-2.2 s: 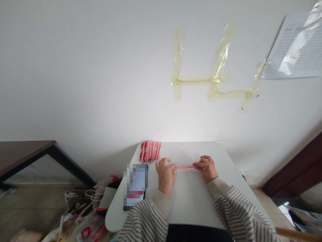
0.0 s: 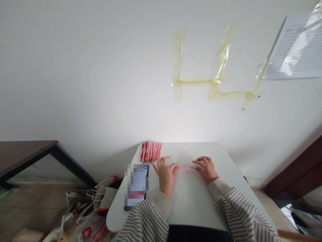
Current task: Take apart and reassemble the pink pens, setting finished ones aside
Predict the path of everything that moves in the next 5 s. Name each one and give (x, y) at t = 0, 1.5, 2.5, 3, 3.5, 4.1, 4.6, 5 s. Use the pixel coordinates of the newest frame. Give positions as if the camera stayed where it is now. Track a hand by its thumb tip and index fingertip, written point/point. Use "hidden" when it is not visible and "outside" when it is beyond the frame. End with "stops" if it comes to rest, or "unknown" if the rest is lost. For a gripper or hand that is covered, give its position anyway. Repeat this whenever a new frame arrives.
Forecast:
right hand: (195, 166)/(192, 162) (194, 167)/(191, 166) stops

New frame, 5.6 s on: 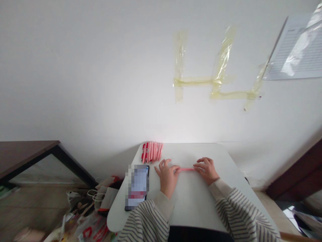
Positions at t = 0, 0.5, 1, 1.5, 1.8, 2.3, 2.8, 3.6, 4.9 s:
pink pen barrel: (189, 169) (189, 170) (189, 169) (189, 170) (189, 169) (189, 169) (193, 169) (198, 164) (198, 165)
pink pen tip with white refill: hidden hidden hidden hidden hidden hidden (180, 169) (181, 165) (172, 161)
left hand: (178, 171)/(179, 169) (178, 171)/(179, 169) (178, 170)/(179, 169) (178, 171)/(179, 169) (178, 171)/(179, 170) (179, 172)/(180, 170) (177, 170)/(178, 169) (173, 167)/(174, 167) (171, 167)/(170, 168)

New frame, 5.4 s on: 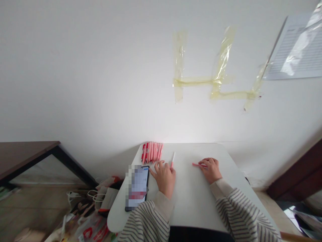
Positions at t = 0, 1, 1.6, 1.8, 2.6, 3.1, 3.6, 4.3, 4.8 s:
left hand: (171, 167)/(170, 168) (172, 168)/(170, 165) (184, 174)/(185, 169) (184, 175)/(185, 170) (185, 175)/(187, 169) (185, 176)/(187, 170) (186, 176)/(188, 169) (185, 173)/(185, 172) (186, 173)/(185, 174)

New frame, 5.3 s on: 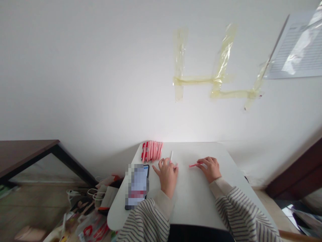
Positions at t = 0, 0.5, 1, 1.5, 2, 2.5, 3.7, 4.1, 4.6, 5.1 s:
left hand: (176, 167)/(176, 170) (178, 168)/(177, 170) (179, 170)/(178, 168) (186, 173)/(185, 173) (184, 173)/(184, 172) (184, 172)/(185, 173) (183, 172)/(183, 172) stops

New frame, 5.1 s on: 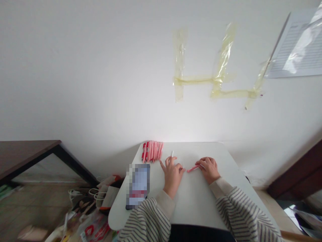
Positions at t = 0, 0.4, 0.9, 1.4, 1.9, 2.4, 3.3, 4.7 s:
left hand: (184, 171)/(183, 170) (183, 170)/(183, 170) (182, 170)/(182, 169) (176, 169)/(177, 166) (177, 169)/(177, 168) (181, 169)/(181, 167) (186, 169)/(187, 168) (183, 169)/(184, 168)
right hand: (199, 165)/(195, 164) (198, 165)/(195, 165) (198, 165)/(195, 162) (195, 167)/(192, 167) (193, 169)/(189, 164) (192, 172)/(189, 163) (193, 169)/(189, 161) (194, 167)/(191, 162)

